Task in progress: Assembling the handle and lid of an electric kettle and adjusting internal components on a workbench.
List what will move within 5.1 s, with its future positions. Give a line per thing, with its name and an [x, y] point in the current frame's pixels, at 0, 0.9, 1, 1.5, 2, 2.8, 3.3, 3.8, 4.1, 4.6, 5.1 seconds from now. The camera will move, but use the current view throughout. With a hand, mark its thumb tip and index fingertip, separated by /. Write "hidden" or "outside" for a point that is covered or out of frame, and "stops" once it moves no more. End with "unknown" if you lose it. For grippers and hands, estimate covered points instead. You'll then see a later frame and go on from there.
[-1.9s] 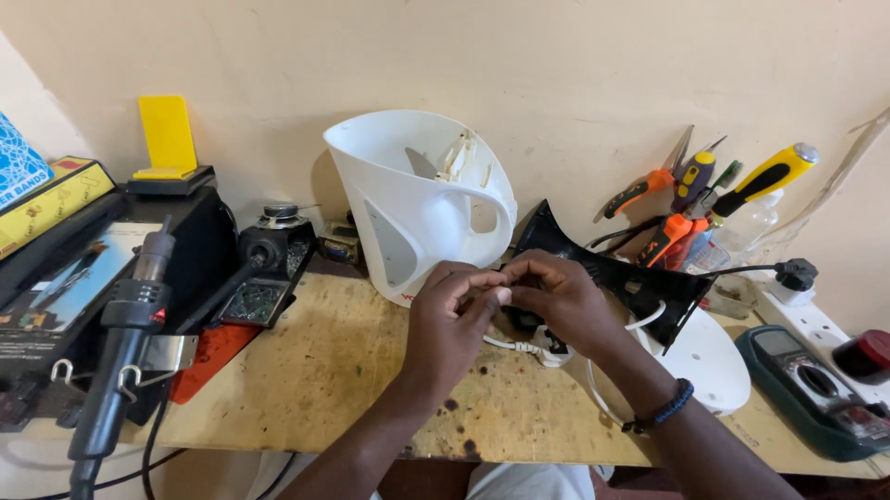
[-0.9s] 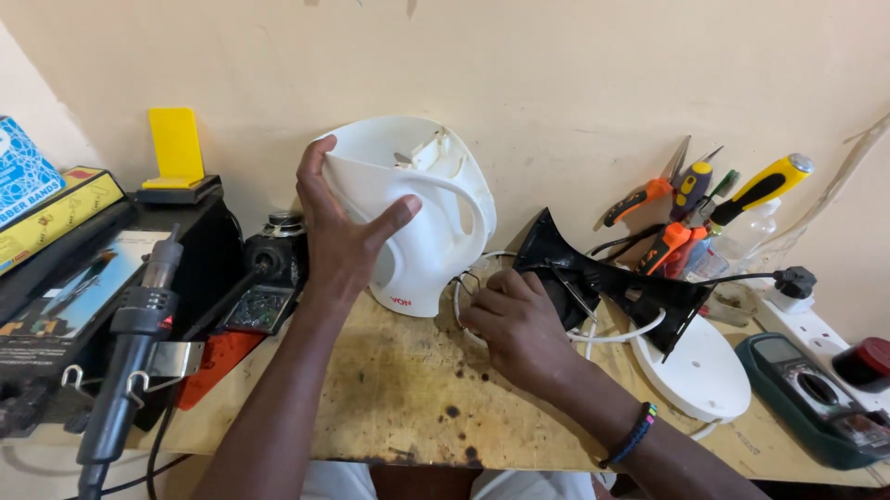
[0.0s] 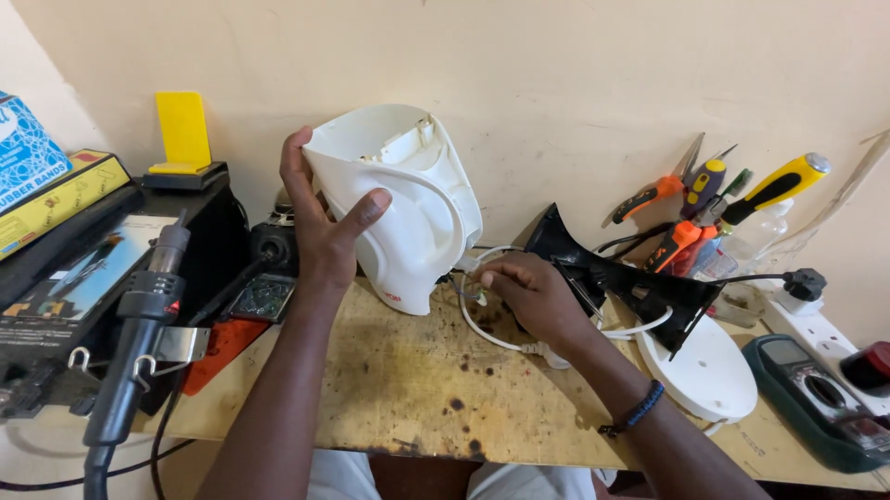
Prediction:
white power cord with plug: [489, 337] [543, 307] [545, 308] [572, 231] [564, 237] [549, 234] [529, 240] [526, 238] [546, 221] [545, 230] [554, 222]
left hand: [390, 190]/[302, 125] [383, 186]/[286, 135] [377, 185]/[279, 136] [359, 178]/[284, 152] [357, 178]/[285, 155] [348, 178]/[278, 159] [349, 177]/[279, 158] [348, 177]/[278, 158] [357, 177]/[285, 158] [355, 164]/[283, 151] [354, 167]/[283, 154]
right hand: [487, 265]/[471, 266] [471, 312]/[464, 294] [476, 304]/[476, 270] [514, 245]/[546, 191] [496, 283]/[527, 259] [498, 284]/[497, 249] [487, 266]/[482, 256] [495, 260]/[490, 252] [498, 256]/[491, 243] [497, 265]/[497, 250] [495, 254]/[495, 241]

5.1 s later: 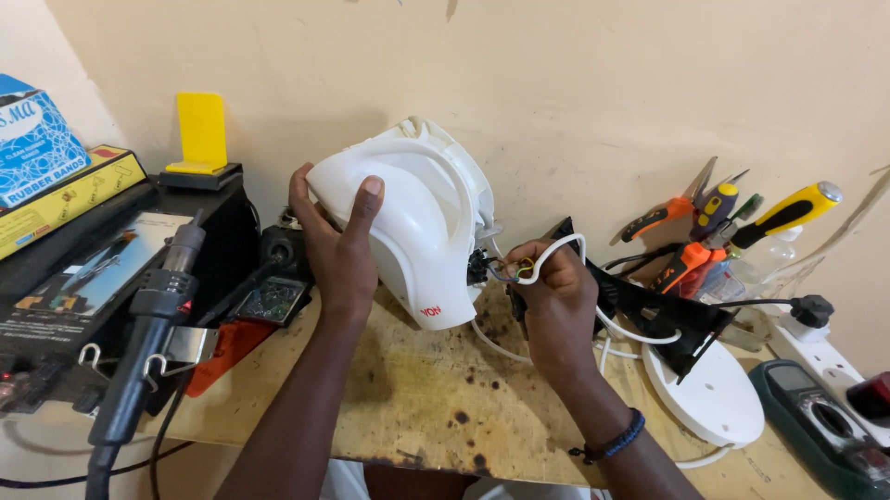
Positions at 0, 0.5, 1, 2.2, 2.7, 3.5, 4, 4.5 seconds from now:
white power cord with plug: [573, 237] [573, 240] [565, 239] [549, 247] [555, 245] stops
right hand: [508, 266]/[510, 253] [511, 263]/[511, 255] [504, 268]/[509, 258] [501, 274]/[516, 265] [506, 270]/[513, 263] [513, 273]/[509, 266] stops

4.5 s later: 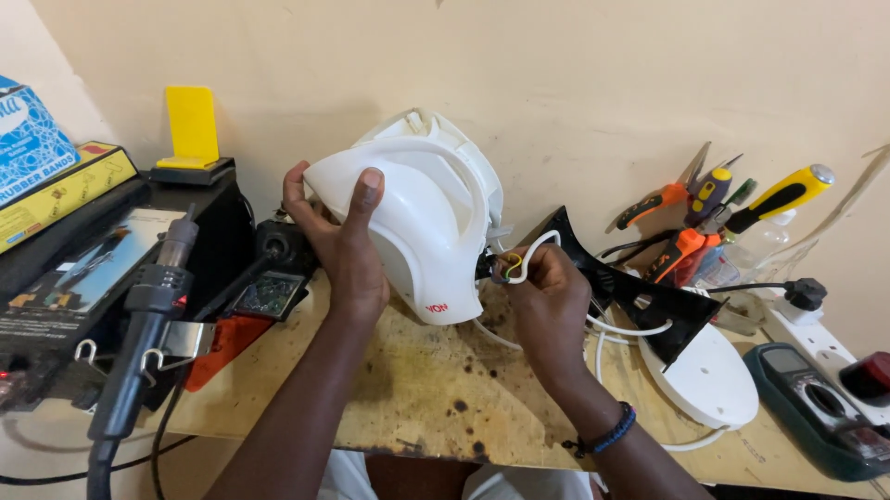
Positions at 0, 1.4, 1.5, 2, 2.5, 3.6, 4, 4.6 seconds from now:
white kettle body: [412, 214] [400, 215] [400, 216] [404, 216] [392, 215] [384, 213] [386, 216] [396, 218]
white power cord with plug: [553, 235] [569, 228] [568, 228] [567, 229] [545, 235] [478, 344] [486, 348] [451, 329]
left hand: [380, 167]/[302, 159] [351, 168]/[292, 161] [351, 168]/[292, 161] [357, 172]/[295, 165] [336, 167]/[285, 164] [323, 200]/[257, 147] [330, 205]/[265, 148] [363, 219]/[278, 148]
right hand: [507, 264]/[508, 262] [491, 263]/[491, 257] [488, 266]/[487, 258] [498, 265]/[491, 258] [495, 263]/[494, 257] [485, 298]/[471, 303] [478, 307]/[484, 297] [469, 304]/[484, 295]

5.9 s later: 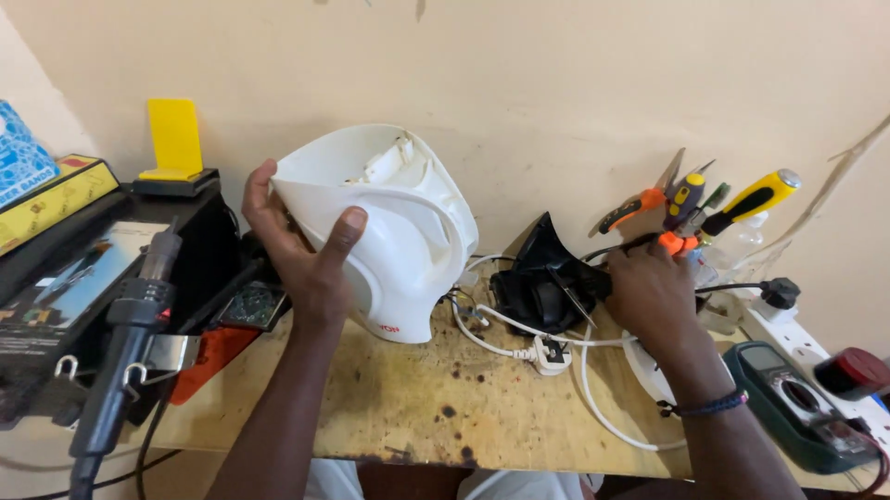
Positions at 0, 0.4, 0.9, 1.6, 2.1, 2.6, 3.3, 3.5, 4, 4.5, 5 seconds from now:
white kettle body: [387, 232] [386, 233] [396, 247] [420, 258] [416, 277] [409, 289] [416, 228] [410, 212] stops
black curved kettle handle cover: [598, 282] [633, 221] [635, 151] [602, 148] [577, 160] [607, 135] [632, 130] [631, 122] [575, 148] [572, 145] [572, 159]
white power cord with plug: [535, 332] [535, 332] [535, 332] [535, 332] [535, 332] [535, 332] [535, 332] [535, 332] [535, 332] [561, 305] [625, 237]
left hand: [363, 209]/[263, 162] [364, 208]/[278, 161] [355, 179]/[296, 166] [393, 176]/[350, 174] [425, 185]/[424, 175] [429, 199]/[430, 200] [436, 210]/[425, 184] [496, 200]/[488, 150] [611, 199]/[577, 160] [575, 184]/[571, 157] [593, 243]/[557, 192]
right hand: [610, 292]/[614, 269] [654, 220]/[663, 220] [662, 146]/[659, 150] [627, 140]/[618, 151] [596, 164]/[581, 162] [627, 135]/[629, 155] [646, 138]/[641, 143] [648, 135]/[640, 139] [616, 160]/[602, 146] [629, 198]/[612, 197] [640, 234]/[615, 187]

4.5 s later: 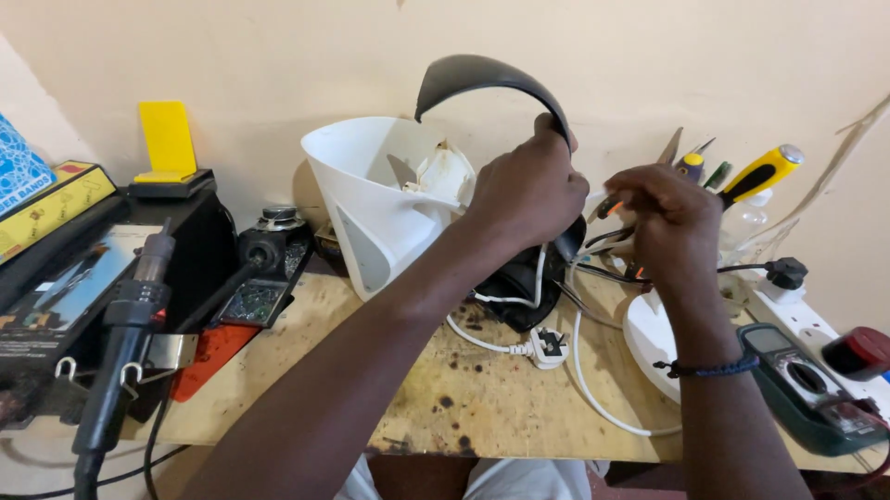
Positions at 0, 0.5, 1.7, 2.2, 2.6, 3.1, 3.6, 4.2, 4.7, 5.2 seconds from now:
white kettle body: [387, 204] [387, 204] [387, 204] [387, 204] [410, 237] [398, 265] [393, 259] [379, 243] [371, 241] [363, 233]
black curved kettle handle cover: [559, 132] [558, 146] [547, 193] [537, 208] [517, 212] [514, 201] [498, 197] [496, 186] [475, 187] [467, 189]
white power cord with plug: [535, 301] [597, 227] [586, 360] stops
left hand: [564, 172]/[561, 144] [585, 233]/[547, 182] [533, 271]/[518, 252] [505, 269]/[502, 197] [453, 237]/[477, 204] [414, 166]/[449, 162] [396, 160]/[420, 174] [363, 158]/[385, 180] [351, 158]/[375, 181] [345, 157]/[365, 182]
right hand: [624, 185]/[606, 185] [635, 222]/[608, 174] [542, 316]/[534, 234] [480, 306]/[503, 259] [503, 308]/[506, 295] [534, 266]/[529, 255] [528, 249]/[518, 241] [533, 244]/[509, 223] [511, 256]/[495, 214] [436, 285]/[480, 218]

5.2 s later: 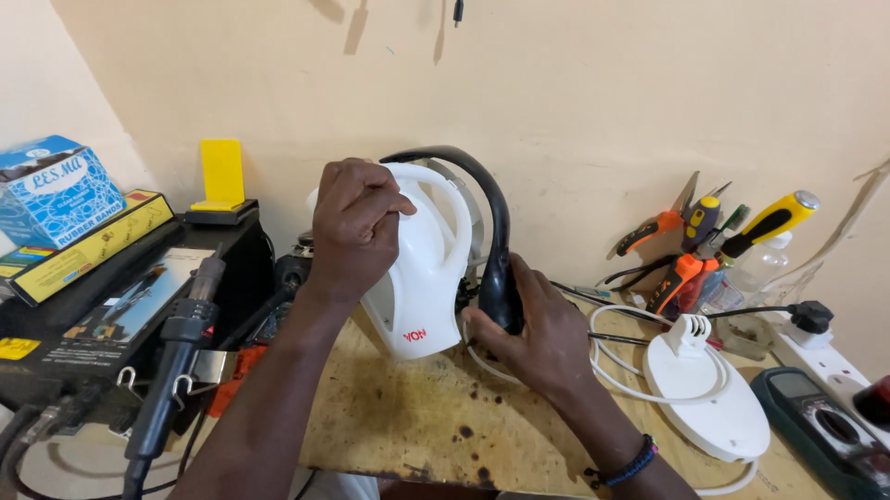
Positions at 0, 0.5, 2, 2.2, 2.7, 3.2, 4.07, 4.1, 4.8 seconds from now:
white kettle body: [410, 260] [400, 256] [377, 251] [373, 250] [371, 252] [371, 249] [358, 252] stops
black curved kettle handle cover: [499, 222] [493, 221] [500, 228] [497, 227] [485, 226] [481, 231] [475, 229] stops
left hand: [391, 192]/[409, 214] [427, 228]/[442, 222] [459, 250]/[479, 225] [459, 252]/[479, 226] [456, 250]/[474, 216] [456, 242]/[448, 207] [442, 247]/[440, 201] stops
right hand: [469, 310]/[510, 250] [459, 305]/[499, 251] [514, 291]/[506, 291] [509, 297]/[503, 291] [510, 297]/[500, 274] [507, 298]/[498, 277] [467, 315]/[495, 252] stops

